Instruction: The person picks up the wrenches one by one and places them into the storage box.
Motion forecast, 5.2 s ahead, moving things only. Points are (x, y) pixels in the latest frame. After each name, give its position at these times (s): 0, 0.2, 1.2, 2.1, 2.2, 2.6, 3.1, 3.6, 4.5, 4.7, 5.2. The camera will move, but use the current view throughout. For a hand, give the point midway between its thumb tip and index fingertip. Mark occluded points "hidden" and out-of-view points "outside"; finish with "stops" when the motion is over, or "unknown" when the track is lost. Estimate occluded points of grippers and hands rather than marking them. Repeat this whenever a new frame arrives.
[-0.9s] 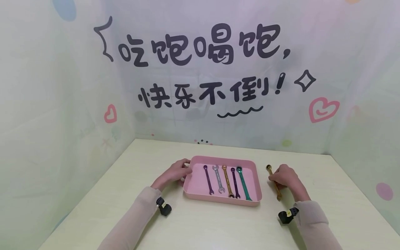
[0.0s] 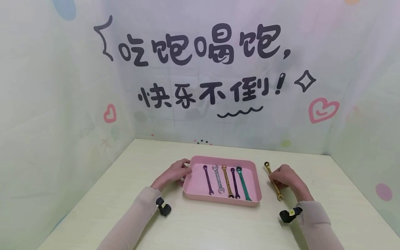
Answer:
gold combination wrench: (274, 181) (273, 180) (270, 174) (267, 170) (266, 170) (263, 170) (260, 170) (254, 169) (239, 170) (238, 169) (230, 167)
right hand: (265, 179) (265, 178) (262, 170) (259, 166) (258, 166) (256, 167) (252, 167) (246, 166) (231, 166) (228, 165) (221, 164)

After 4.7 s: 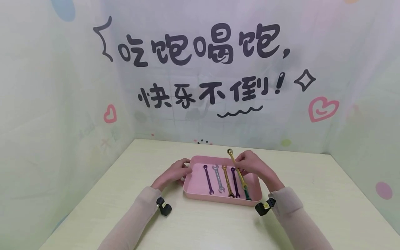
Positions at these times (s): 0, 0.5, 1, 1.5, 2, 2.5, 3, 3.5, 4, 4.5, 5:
gold combination wrench: (238, 169) (230, 167) (223, 167) (216, 172) (208, 175) (205, 178) (202, 180) stops
right hand: (228, 165) (221, 164) (214, 164) (208, 169) (202, 172) (198, 175) (195, 177) (193, 174) (197, 174) (206, 168) (221, 170)

